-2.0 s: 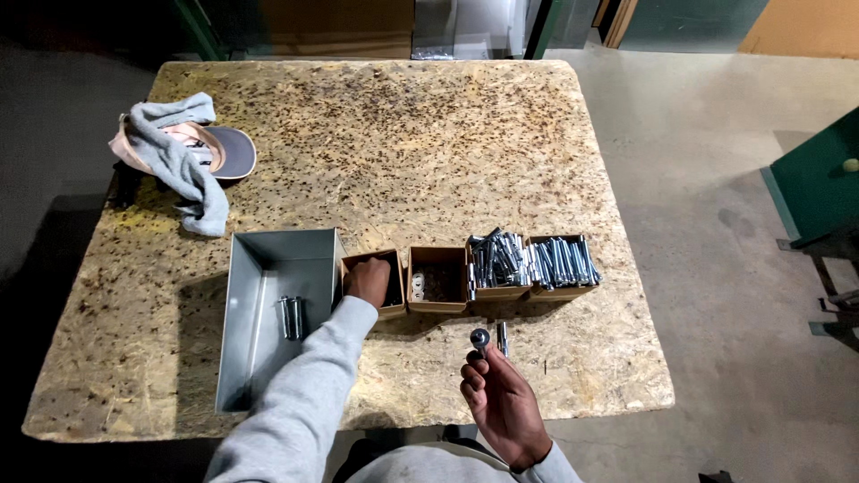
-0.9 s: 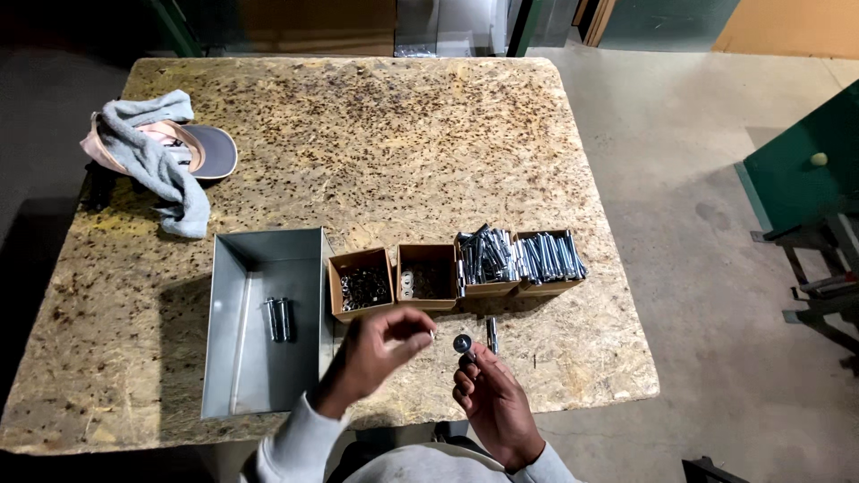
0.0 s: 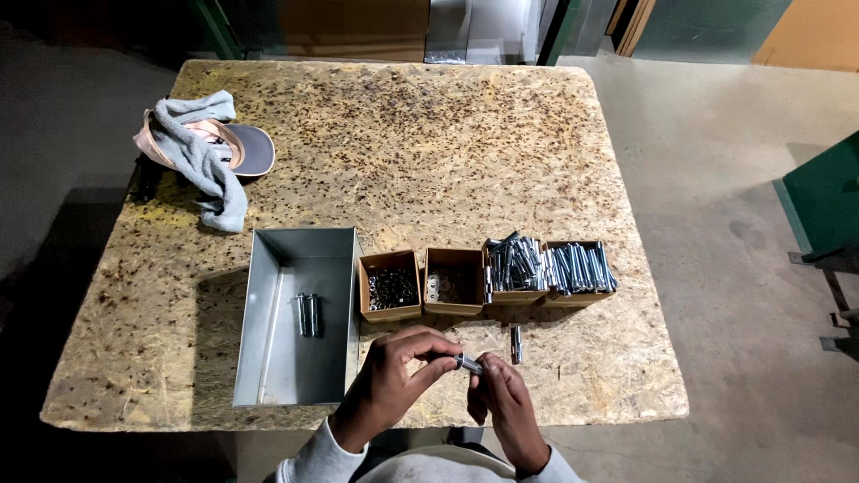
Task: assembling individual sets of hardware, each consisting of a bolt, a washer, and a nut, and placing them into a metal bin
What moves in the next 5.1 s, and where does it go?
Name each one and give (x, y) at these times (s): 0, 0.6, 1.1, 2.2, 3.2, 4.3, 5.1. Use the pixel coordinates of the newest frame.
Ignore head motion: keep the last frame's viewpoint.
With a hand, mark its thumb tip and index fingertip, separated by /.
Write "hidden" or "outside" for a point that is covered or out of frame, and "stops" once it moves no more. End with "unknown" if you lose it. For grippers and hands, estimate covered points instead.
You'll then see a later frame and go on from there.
silver sleeve bolt with washer: (471, 365) (464, 348) (469, 345) (460, 346) (470, 352) (455, 357) (394, 355)
small hex nut: (456, 358) (440, 347) (434, 340) (433, 345) (442, 355) (440, 355) hidden
left hand: (457, 360)/(460, 351) (444, 348)/(448, 341) (435, 347)/(438, 338) (437, 347)/(441, 342) (446, 357)/(445, 351) (433, 364)/(442, 346) (405, 367)/(400, 356)
right hand: (485, 360)/(474, 378) (478, 359)/(474, 360) (484, 350)/(472, 360) (478, 358)/(477, 358) (487, 353)/(488, 360) (470, 359)/(473, 359) (426, 366)/(417, 368)

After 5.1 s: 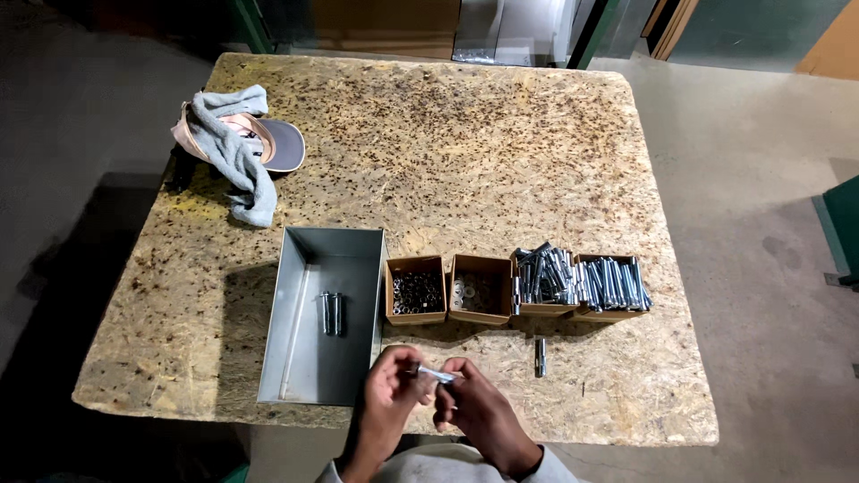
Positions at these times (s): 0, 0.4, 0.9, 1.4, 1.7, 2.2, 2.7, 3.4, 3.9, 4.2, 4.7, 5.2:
silver sleeve bolt with washer: (435, 374) (327, 350) (345, 348) (366, 344) (382, 342) stops
silver threaded bolt: hidden hidden hidden hidden hidden (644, 289) (596, 314) (556, 325) (527, 336) (517, 338) (520, 357) (510, 349)
silver metal sleeve: hidden hidden hidden hidden hidden hidden hidden (506, 312) (485, 296) (477, 297) (517, 350) (509, 346)
left hand: (432, 376)/(427, 364) (335, 329)/(336, 328) (374, 303)/(373, 294) (496, 301)/(496, 303) (480, 306)/(476, 307) (475, 302)/(474, 304) (496, 293)/(501, 283) (515, 320)/(523, 279) (479, 288)/(480, 270) (466, 293)/(461, 277) (518, 349)/(509, 329) (492, 311)/(500, 305)
right hand: (453, 377)/(443, 377) (466, 380)/(454, 380) (516, 372)/(506, 371) (632, 310)/(644, 296) (622, 306)/(627, 291) (640, 303)/(653, 297) (615, 338)/(628, 333) (581, 345)/(606, 347) (554, 357)/(576, 359) (545, 361)/(570, 361) (523, 366)/(529, 362) (518, 373)/(516, 355)

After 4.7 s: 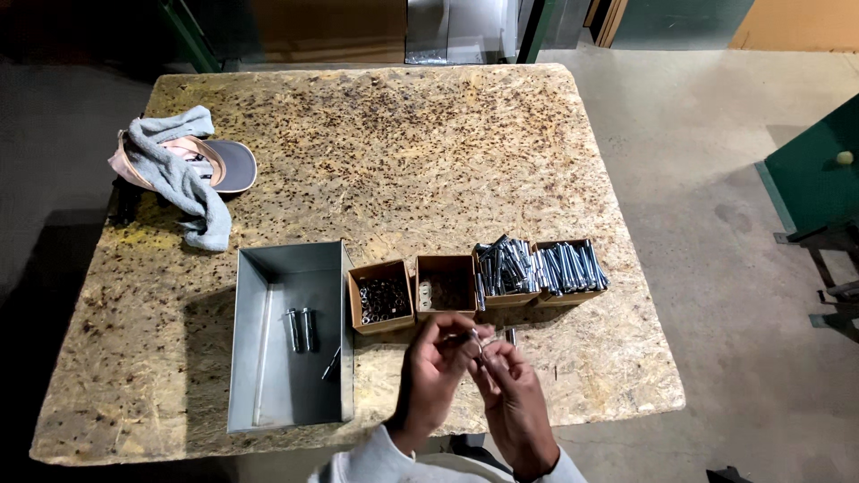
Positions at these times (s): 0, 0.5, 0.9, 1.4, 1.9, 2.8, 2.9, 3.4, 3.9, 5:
silver threaded bolt: (481, 349) (474, 342) (493, 343) (497, 344) (478, 341) (461, 349) (458, 354) (457, 355) (447, 352) (448, 352)
silver metal sleeve: (476, 342) (473, 339) (493, 342) (498, 343) (478, 339) (461, 352) (460, 356) (458, 358) (448, 355) (449, 355)
flat metal washer: hidden hidden hidden hidden (472, 311) (457, 336) (455, 340) (452, 343) (443, 340) (442, 339)
left hand: (473, 341)/(465, 323) (452, 307)/(460, 301) (438, 283)/(444, 290) (430, 281)/(440, 287) (468, 313)/(468, 306) (389, 294)/(395, 287) (386, 291)/(393, 292) stops
right hand: (487, 357)/(493, 352) (483, 365)/(481, 347) (503, 367)/(499, 350) (508, 367)/(505, 351) (493, 360)/(485, 346) (473, 370)/(467, 353) (471, 371)/(466, 357) (469, 373)/(464, 359) (460, 367)/(455, 355) (461, 365)/(456, 352)

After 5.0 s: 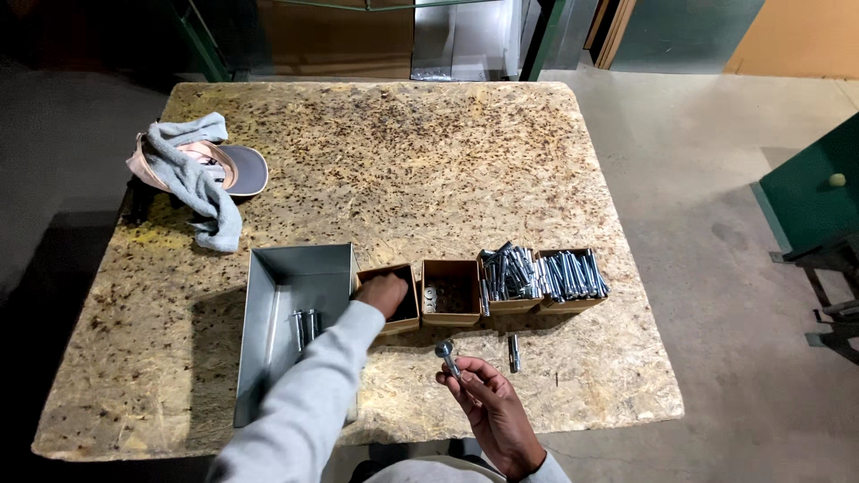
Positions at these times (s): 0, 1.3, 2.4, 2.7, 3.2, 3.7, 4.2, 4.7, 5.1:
silver threaded bolt: (450, 362) (447, 376) (444, 379) (440, 376) (441, 376) (439, 378) (421, 410) (404, 419) (394, 415)
silver metal sleeve: (451, 365) (447, 376) (444, 379) (440, 376) (439, 377) (437, 379) (418, 410) (403, 419) (395, 415)
flat metal washer: (444, 349) (432, 370) (427, 379) (419, 379) (423, 381) (419, 384) (399, 408) (384, 419) (383, 415)
left hand: (384, 296)/(391, 305) (433, 374)/(433, 362) (422, 385)/(424, 377) (417, 384)/(413, 375) (422, 389)/(421, 382) (419, 391)/(417, 383) (394, 410)/(394, 404) (379, 423)/(379, 421) (376, 425)/(378, 395)
right hand: (463, 376)/(458, 363) (469, 368)/(463, 372) (466, 355)/(461, 396) (471, 364)/(474, 403) (472, 360)/(457, 365) (463, 371)/(452, 359) (437, 392)/(436, 410) (420, 397)/(437, 439) (417, 406)/(401, 416)

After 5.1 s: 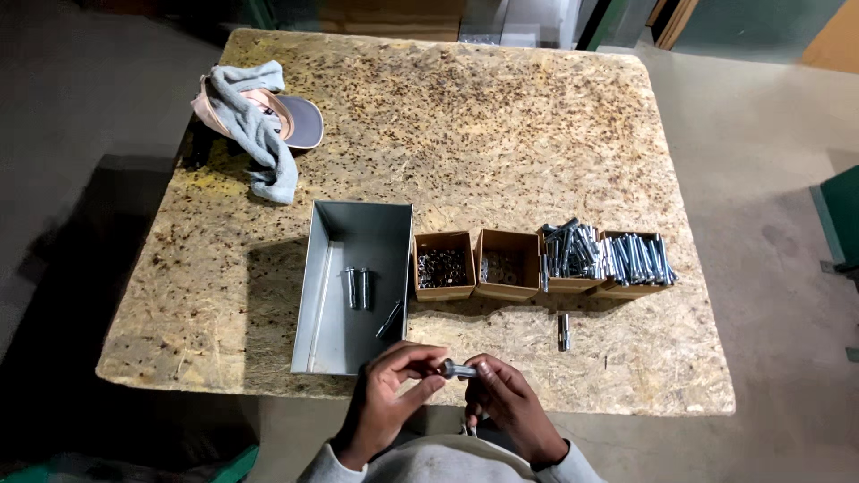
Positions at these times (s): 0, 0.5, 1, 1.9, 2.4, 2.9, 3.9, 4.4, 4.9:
silver threaded bolt: (459, 370) (422, 370) (358, 320) (370, 318) stops
silver threaded bolt: hidden hidden hidden hidden hidden (651, 271) (613, 320) (578, 316) (583, 306)
silver metal sleeve: (460, 370) (423, 371) (358, 321) stops
silver metal sleeve: hidden hidden hidden hidden hidden hidden (543, 275) (548, 267) (565, 267)
left hand: (445, 378)/(447, 349) (420, 376)/(421, 361) (361, 309)/(360, 297) (484, 241)/(490, 243) (428, 269)/(434, 267) (446, 260)/(448, 259) (545, 298)/(549, 248) (562, 282)/(546, 255) (577, 287)/(566, 268)
right hand: (478, 366)/(460, 373) (455, 374)/(437, 379) (562, 337)/(567, 330) (561, 342)/(567, 336) (591, 356)/(590, 347) (643, 286)/(653, 267) (638, 342)/(632, 336) (599, 336)/(593, 325) (607, 328)/(604, 318)

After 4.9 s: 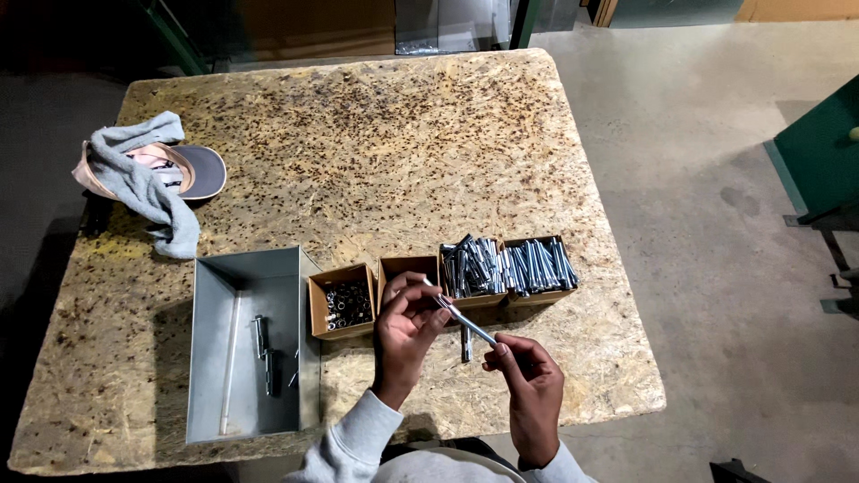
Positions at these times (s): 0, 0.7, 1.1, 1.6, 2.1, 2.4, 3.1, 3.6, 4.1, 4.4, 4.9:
silver threaded bolt: (474, 327) (492, 367) (489, 373) (475, 360) (449, 354) (440, 359) (437, 380) (429, 379) (402, 377) (397, 374) (385, 374)
silver metal sleeve: (436, 295) (491, 366) (488, 372) (473, 358) (449, 354) (440, 360) (438, 384) (430, 382) (403, 379) (398, 376) (386, 376)
flat metal washer: hidden hidden hidden hidden (437, 349) (437, 346) (437, 365) (428, 366) (398, 373) (391, 369) (377, 370)
left hand: (449, 314)/(439, 295) (417, 294)/(426, 276) (411, 297)/(416, 297) (417, 284)/(419, 291) (436, 351)/(436, 346) (396, 364)/(405, 351) (372, 286)/(380, 290) (382, 305)/(380, 302) (377, 373)/(383, 366) (370, 365)/(375, 366) (355, 375)/(363, 361)
right hand: (497, 348)/(496, 337) (499, 358)/(492, 349) (501, 362)/(492, 358) (483, 367)/(484, 353) (458, 363)/(455, 345) (448, 362)/(442, 348) (448, 379)/(440, 370) (437, 382)/(436, 368) (411, 380)/(410, 367) (407, 379)/(407, 369) (395, 375)/(395, 367)

